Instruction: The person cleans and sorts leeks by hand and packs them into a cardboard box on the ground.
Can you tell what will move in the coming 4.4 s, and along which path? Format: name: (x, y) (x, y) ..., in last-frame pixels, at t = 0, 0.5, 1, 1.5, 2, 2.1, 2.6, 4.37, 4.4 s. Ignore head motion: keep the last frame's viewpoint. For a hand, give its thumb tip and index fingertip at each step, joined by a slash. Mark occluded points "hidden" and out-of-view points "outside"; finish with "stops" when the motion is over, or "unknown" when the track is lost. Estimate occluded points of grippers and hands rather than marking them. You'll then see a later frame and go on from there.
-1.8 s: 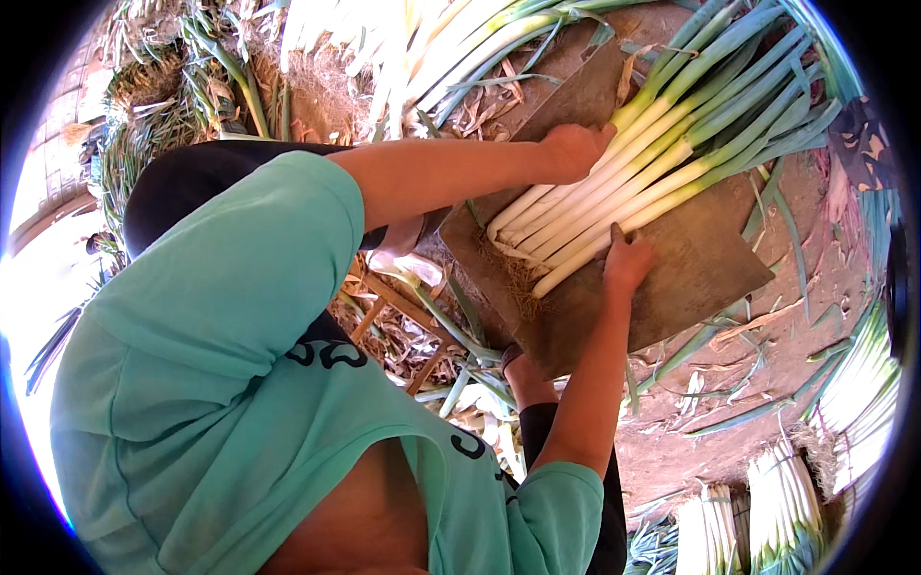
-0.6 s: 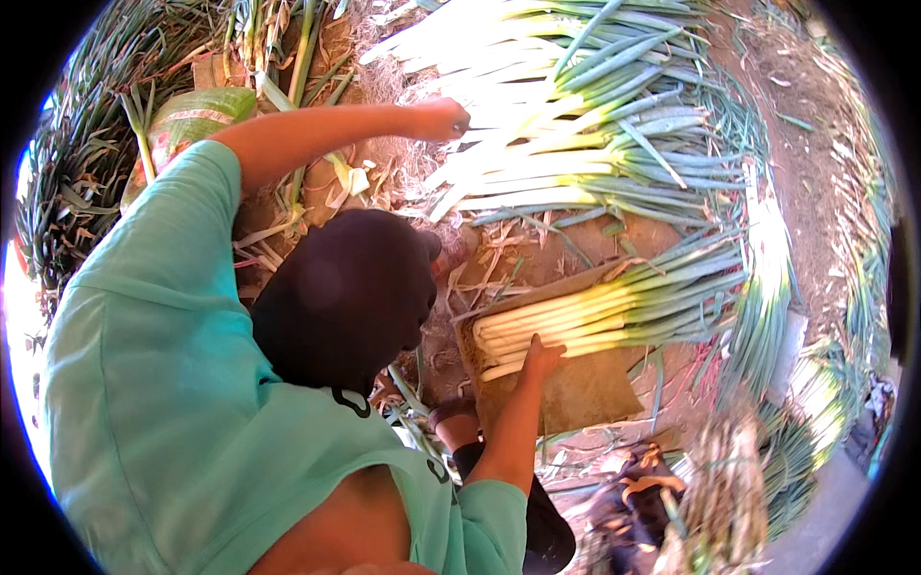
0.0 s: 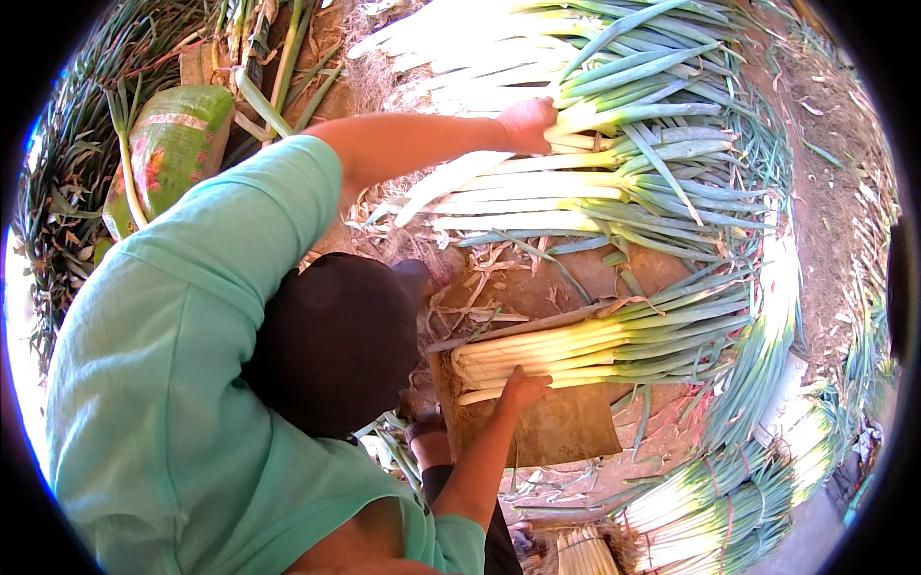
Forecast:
pair of leeks: hidden (583, 164) (569, 178) (606, 146) (574, 155) (566, 158) outside hidden hidden
left hand: (545, 144)/(549, 124) (546, 172)/(556, 147) (558, 205)/(551, 169) (624, 177)/(613, 154) (609, 158)/(598, 150) (596, 162)/(587, 152) (489, 4)/(474, 11) (484, 94)/(492, 72) (485, 112)/(492, 92)
right hand: (519, 368)/(547, 379) (519, 369)/(546, 379) (519, 367)/(546, 380) (519, 367)/(546, 380) (584, 314)/(571, 303) (546, 323)/(528, 316) (411, 344)/(424, 327) (471, 267)/(474, 265) (472, 265)/(474, 263)

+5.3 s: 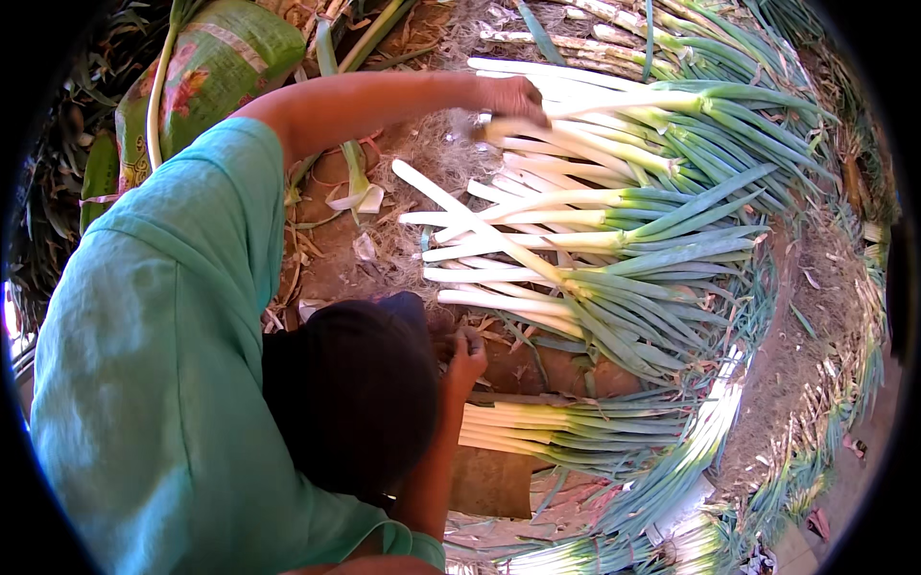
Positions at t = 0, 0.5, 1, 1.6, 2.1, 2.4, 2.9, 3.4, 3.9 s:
long leek: (633, 101) (590, 256) (607, 453) (513, 471) (510, 458) (509, 459) (533, 517) (596, 419) (586, 276)
left hand: (548, 131)/(531, 126) (586, 261)/(572, 267) (605, 430)/(601, 421) (432, 397)/(440, 404) (433, 398)/(441, 408) (432, 395)/(441, 406) (459, 425)/(463, 428) (516, 157)/(526, 159) (564, 102)/(569, 82)
right hand: (463, 333)/(460, 329) (483, 338)/(485, 333) (530, 455)/(529, 442) (471, 455)/(471, 462) (456, 431)/(475, 448) (460, 434)/(468, 449) (499, 497)/(497, 490) (587, 376)/(588, 369) (521, 262)/(533, 270)

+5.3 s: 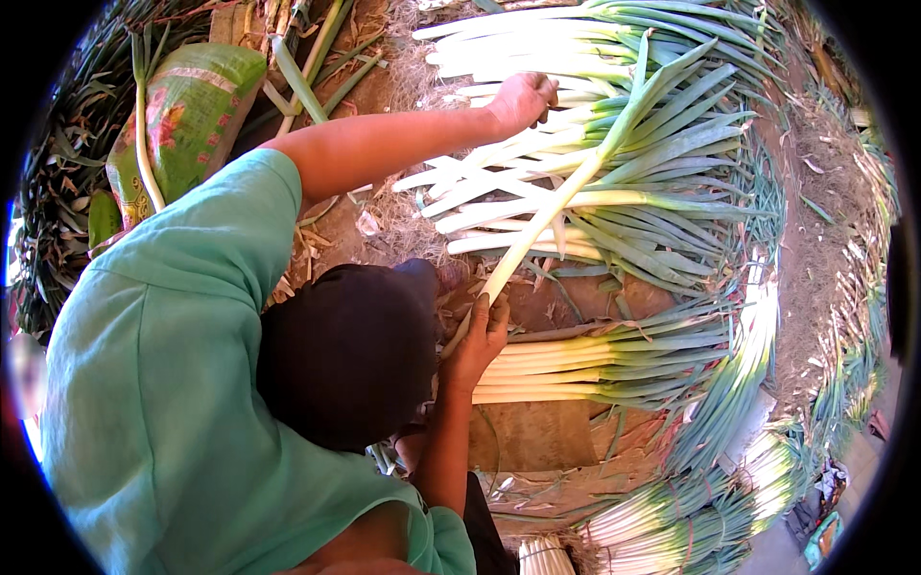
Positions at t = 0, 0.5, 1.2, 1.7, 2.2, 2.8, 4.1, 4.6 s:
slender leek: (568, 187) (562, 226) (571, 247) (670, 401) (562, 404) (564, 399) (564, 395) (587, 396)
left hand: (570, 96)/(557, 118) (595, 174)/(582, 181) (626, 195)/(614, 217) (648, 382)/(637, 375) (478, 348)/(490, 355) (476, 349)/(489, 357) (506, 367)/(509, 372) (505, 37)/(512, 26)
right hand: (486, 297)/(479, 296) (487, 327)/(476, 328) (507, 341)/(479, 321) (606, 430)/(614, 419) (508, 403)/(520, 413) (492, 392)/(509, 402) (532, 388)/(551, 397) (585, 386)/(591, 381)

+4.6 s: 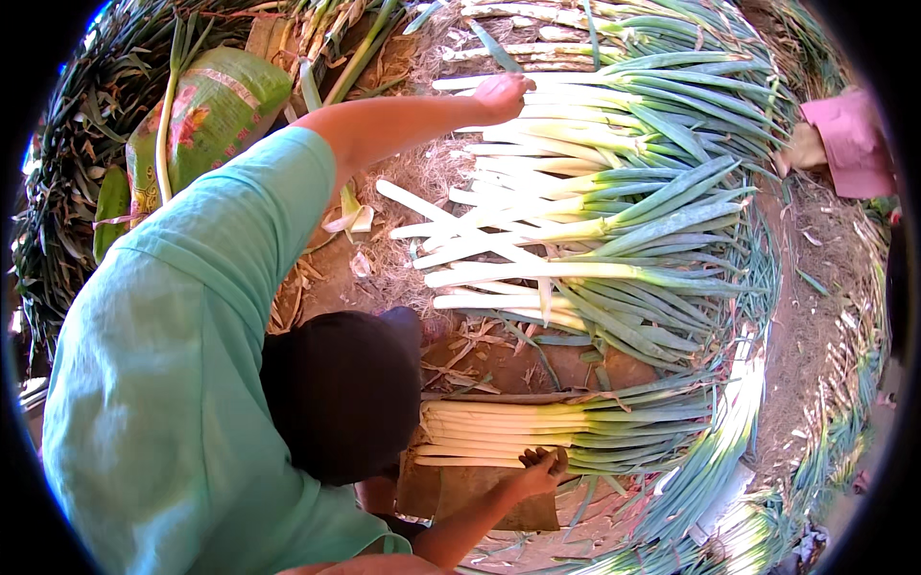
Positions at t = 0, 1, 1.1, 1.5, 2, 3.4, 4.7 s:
leek with green leaves: (597, 115) (586, 121) (590, 154) (573, 252) (600, 317) (524, 469) (554, 470)
left hand: (521, 98)/(531, 87) (553, 130)/(542, 122) (555, 160)/(535, 160) (571, 276)/(554, 282) (677, 274)/(658, 255) (448, 402)/(453, 403) (538, 142)/(540, 127)
right hand: (554, 453)/(560, 448) (538, 417)/(536, 416) (544, 399)/(539, 396) (467, 331)/(465, 324) (471, 378)/(477, 367) (469, 457)/(464, 469) (533, 417)/(528, 418)

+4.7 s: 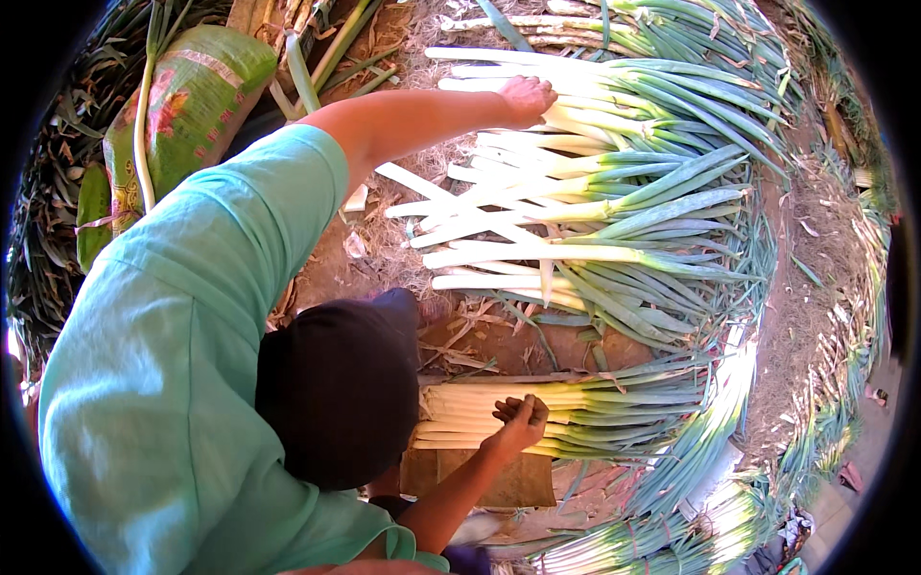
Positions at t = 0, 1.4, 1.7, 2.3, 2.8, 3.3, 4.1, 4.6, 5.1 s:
long leek: (583, 252) (583, 252) (583, 252) (583, 252) (564, 254) (566, 311) (588, 403) (554, 421) (550, 415)
leek with fanned leaves: hidden (506, 293) (646, 310) (611, 301) (594, 320) (581, 320) (590, 402) (545, 427) (541, 425)
left hand: (542, 119)/(545, 104) (549, 78)/(546, 89) (492, 118)/(477, 121) (510, 164)/(503, 159) (521, 259)/(532, 237) (545, 327)/(536, 321) (654, 410)/(645, 399) (460, 384)/(467, 385) (460, 380)/(464, 378)
right hand: (534, 400)/(529, 400) (454, 430)/(455, 424) (554, 408)/(549, 389) (551, 358)/(545, 354) (540, 371)/(520, 347) (505, 346)/(508, 334) (459, 416)/(502, 426) (477, 409)/(496, 426) (459, 388)/(486, 411)

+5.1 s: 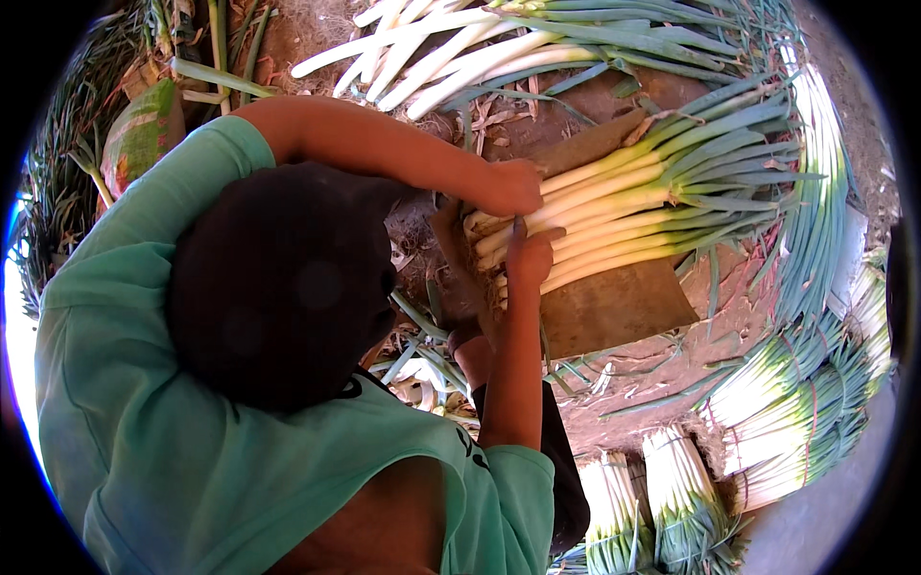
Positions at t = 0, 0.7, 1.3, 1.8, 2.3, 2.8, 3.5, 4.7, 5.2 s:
thick leek: (475, 17) (475, 17) (488, 19) outside (529, 42) (609, 76) (601, 100) (619, 205) (622, 203)
left hand: (510, 206)/(514, 202) outside/(496, 10) (478, 33)/(473, 25) outside outside outside (645, 25)/(633, 45) (517, 221)/(537, 228) (518, 222)/(534, 225)
right hand: (518, 218)/(566, 233) (522, 219)/(574, 234) (523, 221)/(571, 235) (470, 121)/(469, 114) (487, 212)/(515, 206) (536, 222)/(571, 221) (506, 229)/(520, 219) (575, 277)/(578, 292) (569, 270)/(574, 288)

